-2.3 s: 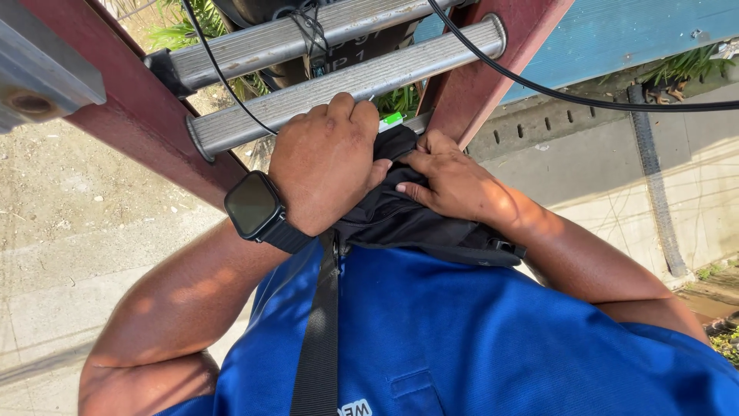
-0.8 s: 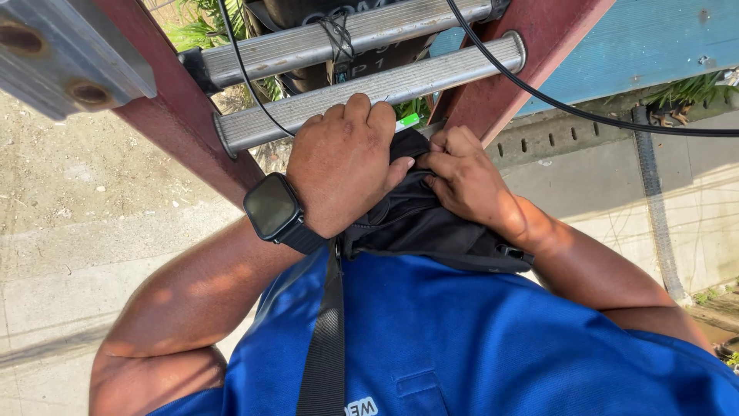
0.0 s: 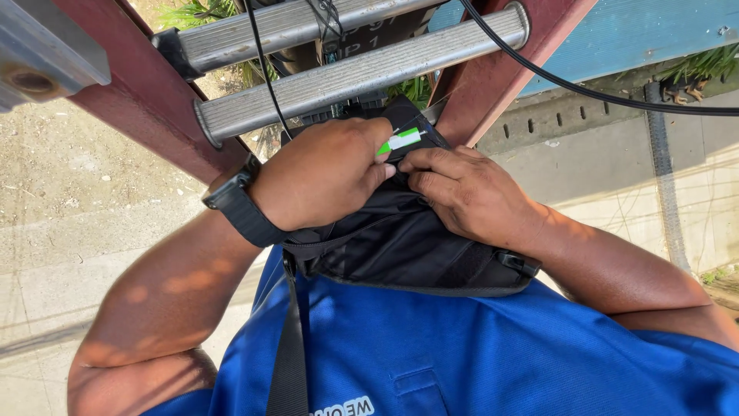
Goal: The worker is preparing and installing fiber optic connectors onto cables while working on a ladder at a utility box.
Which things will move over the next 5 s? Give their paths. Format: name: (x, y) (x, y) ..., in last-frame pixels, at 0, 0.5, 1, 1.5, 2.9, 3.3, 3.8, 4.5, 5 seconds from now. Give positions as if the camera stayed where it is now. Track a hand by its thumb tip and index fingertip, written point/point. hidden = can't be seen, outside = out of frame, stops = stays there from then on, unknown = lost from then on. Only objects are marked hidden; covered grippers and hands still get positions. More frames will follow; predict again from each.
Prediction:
green and white fiber connector: (398, 141) (407, 110) (416, 114) (421, 104) (374, 118) (343, 90) (338, 100) (351, 118) (354, 123)
flat light-gray tool: hidden hidden hidden hidden (427, 113) (468, 101) (409, 157) (382, 141) (381, 145)
thin black fiber cable: (266, 75) (252, 72) (249, 76) (268, 73) (208, 29) (163, 12) outside (184, 27) (202, 35)
left hand: (389, 174)/(375, 156) (381, 136)/(375, 115) (393, 141)/(381, 123) (390, 129)/(387, 113) (392, 146)/(360, 130) (352, 99)/(351, 84) (348, 108)/(349, 63) (366, 131)/(360, 93) (368, 139)/(365, 103)
right hand: (422, 198)/(411, 188) (428, 215)/(396, 206) (434, 220)/(399, 194) (402, 157)/(406, 146) (449, 120)/(446, 86) (471, 113)/(484, 81) (418, 165)/(407, 130) (391, 161)/(401, 127) (392, 165)/(400, 134)

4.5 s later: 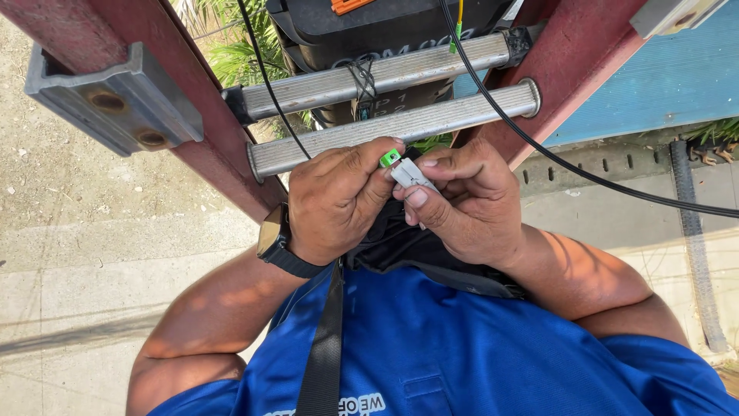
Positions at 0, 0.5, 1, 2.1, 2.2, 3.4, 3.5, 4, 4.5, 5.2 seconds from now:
green and white fiber connector: (389, 158) (391, 163) (393, 176) (381, 176) (380, 174) (379, 178) (371, 164) (389, 172) (382, 171) (389, 160)
flat light-gray tool: (413, 179) (412, 182) (412, 191) (398, 190) (396, 188) (397, 189) (407, 186) (430, 176) (455, 183) (486, 191)
thin black fiber cable: (267, 82) (280, 88) (262, 91) (264, 105) (263, 104) (248, 107) (249, 106) (230, 114) (219, 114) (212, 110)
left hand: (400, 170)/(399, 139) (402, 177)/(402, 147) (398, 178)/(398, 154) (382, 174)/(382, 153) (380, 173)/(380, 151) (383, 176)/(380, 154) (379, 169)/(371, 145) (385, 179)/(380, 157) (371, 175)/(373, 149) (383, 172)/(371, 147)
right hand: (419, 196)/(431, 169) (420, 200)/(429, 175) (420, 207)/(430, 184) (409, 207)/(421, 189) (407, 205)/(422, 188) (415, 200)/(419, 183) (422, 199)/(425, 177) (394, 191)/(400, 152) (384, 186)/(384, 156) (469, 197)/(462, 156)

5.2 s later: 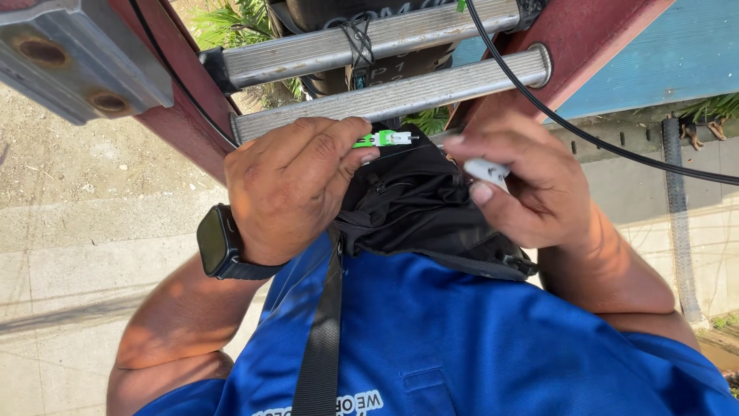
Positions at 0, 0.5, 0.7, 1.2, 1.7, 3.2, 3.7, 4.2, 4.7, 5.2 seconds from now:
green and white fiber connector: (383, 139) (392, 128) (392, 129) (394, 127) (388, 112) (394, 124) (416, 141) (426, 154) (425, 108) (374, 126)
flat light-gray tool: (487, 172) (447, 197) (435, 198) (413, 177) (404, 165) hidden hidden hidden hidden hidden
thin black fiber cable: (179, 81) (180, 74) (183, 76) (179, 70) (187, 55) (194, 56) (255, 69) (285, 68) (255, 57) (205, 68)
left hand: (377, 152)/(363, 125) (387, 143)/(370, 121) (385, 145)/(374, 117) (390, 143)/(376, 116) (389, 126)/(377, 99) (387, 132)/(379, 114) (437, 214)/(382, 147) (392, 181)/(390, 146) (403, 133)/(396, 102) (376, 150)/(355, 122)
right hand: (469, 179)/(462, 135) (444, 216)/(423, 185) (427, 214)/(422, 200) (406, 201)/(413, 167) (405, 200)/(414, 150) (452, 199)/(429, 171) (432, 233)/(416, 216) (430, 235)/(396, 204) (439, 251)/(410, 214) (437, 253)/(444, 250)

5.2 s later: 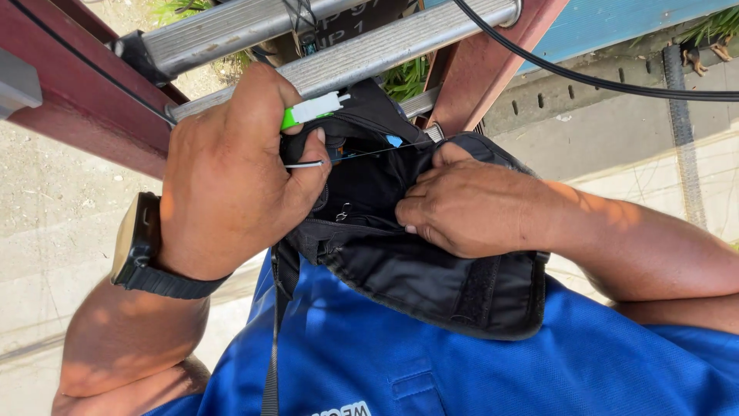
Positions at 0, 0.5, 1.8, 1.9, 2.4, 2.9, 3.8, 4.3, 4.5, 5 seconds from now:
green and white fiber connector: (312, 110) (330, 106) (268, 152) (277, 150) (310, 140) (319, 102) (371, 102) (349, 123) (347, 126) (302, 85)
small orange clip: hidden hidden hidden hidden hidden hidden hidden (372, 187) (429, 147) (382, 109)
thin black fiber cable: (92, 69) (102, 54) (59, 91) (66, 97) (91, 86) (97, 65) (170, 57) (153, 66) (129, 48) (59, 28)
left hand: (322, 136)/(287, 108) (330, 125)/(298, 108) (286, 156)/(256, 139) (287, 154)/(257, 141) (313, 153)/(280, 136) (314, 116)/(282, 100) (349, 117)/(330, 97) (344, 153)/(315, 125) (364, 161)/(315, 131) (300, 105)/(304, 50)
right hand: (416, 237)/(425, 232) (324, 174)/(323, 168) (317, 173)/(335, 160) (325, 168)/(338, 159) (332, 162)/(329, 157) (325, 150)/(320, 138) (323, 163)/(323, 151) (382, 195)/(379, 186) (426, 163)/(419, 169) (379, 124)/(354, 107)

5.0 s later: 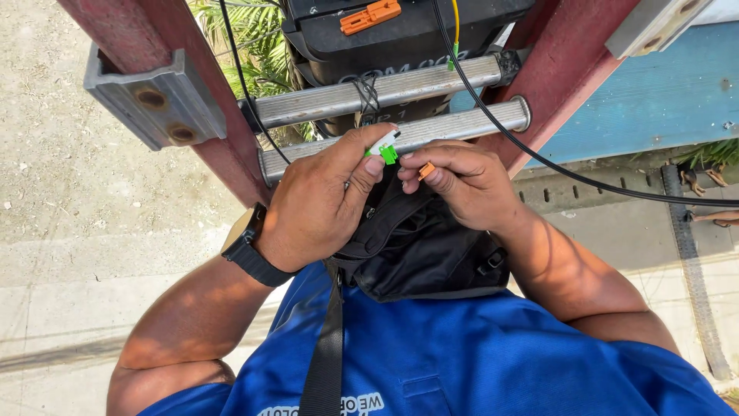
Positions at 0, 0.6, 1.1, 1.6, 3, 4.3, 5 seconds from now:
green and white fiber connector: (383, 146) (383, 142) (387, 140) (407, 144) (409, 162) (391, 175) (395, 176)
small orange clip: (426, 170) (390, 206) (403, 166) (400, 163) (395, 168) (380, 176) (381, 177)
thin black fiber cable: (244, 88) (245, 84) (260, 91) (259, 95) (235, 104) (246, 102) (252, 103)
left hand: (381, 158)/(388, 124) (376, 155)/(387, 123) (385, 169)/(386, 114) (395, 178)/(405, 127) (387, 182)/(393, 153) (382, 178)/(374, 180) (389, 183)/(377, 184)
right hand: (422, 180)/(405, 165) (398, 208)/(392, 187) (405, 176)/(413, 152) (408, 171)/(415, 157) (399, 173)/(402, 152) (409, 178)/(411, 153) (415, 177)/(424, 167)

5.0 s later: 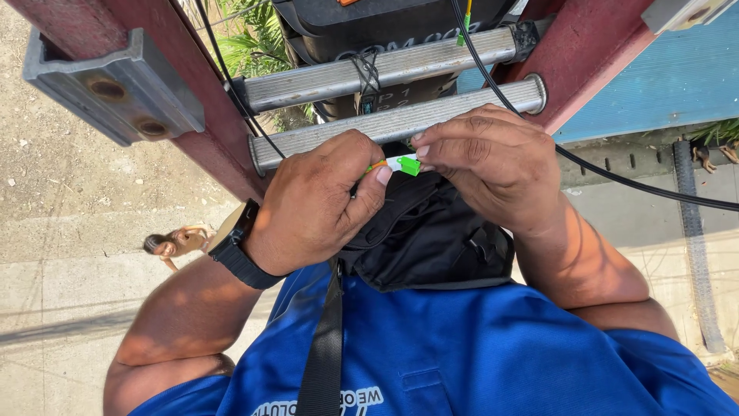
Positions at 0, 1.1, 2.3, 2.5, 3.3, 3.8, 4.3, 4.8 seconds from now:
green and white fiber connector: (394, 164) (388, 147) (400, 137) (398, 139) (406, 124) (421, 58) outside outside
small orange clip: (379, 165) (375, 156) (384, 143) (384, 142) (401, 125) (416, 58) outside outside
thin black fiber cable: (231, 84) (209, 108) (187, 72) (187, 72) (180, 68) (164, 43) (159, 7) (161, 6)
small white cap: hidden (410, 156) hidden hidden hidden outside stops
left hand: (388, 173)/(375, 173) (386, 160)/(365, 162) (392, 150)/(379, 139) (392, 148)/(380, 136) (398, 176)/(379, 109) (358, 127)/(370, 91) (359, 128)/(344, 123) (360, 127)/(348, 124)
right hand: (417, 165)/(426, 154) (414, 165)/(432, 159) outside outside (417, 134)/(418, 107) (439, 75)/(445, 48) (407, 2)/outside outside

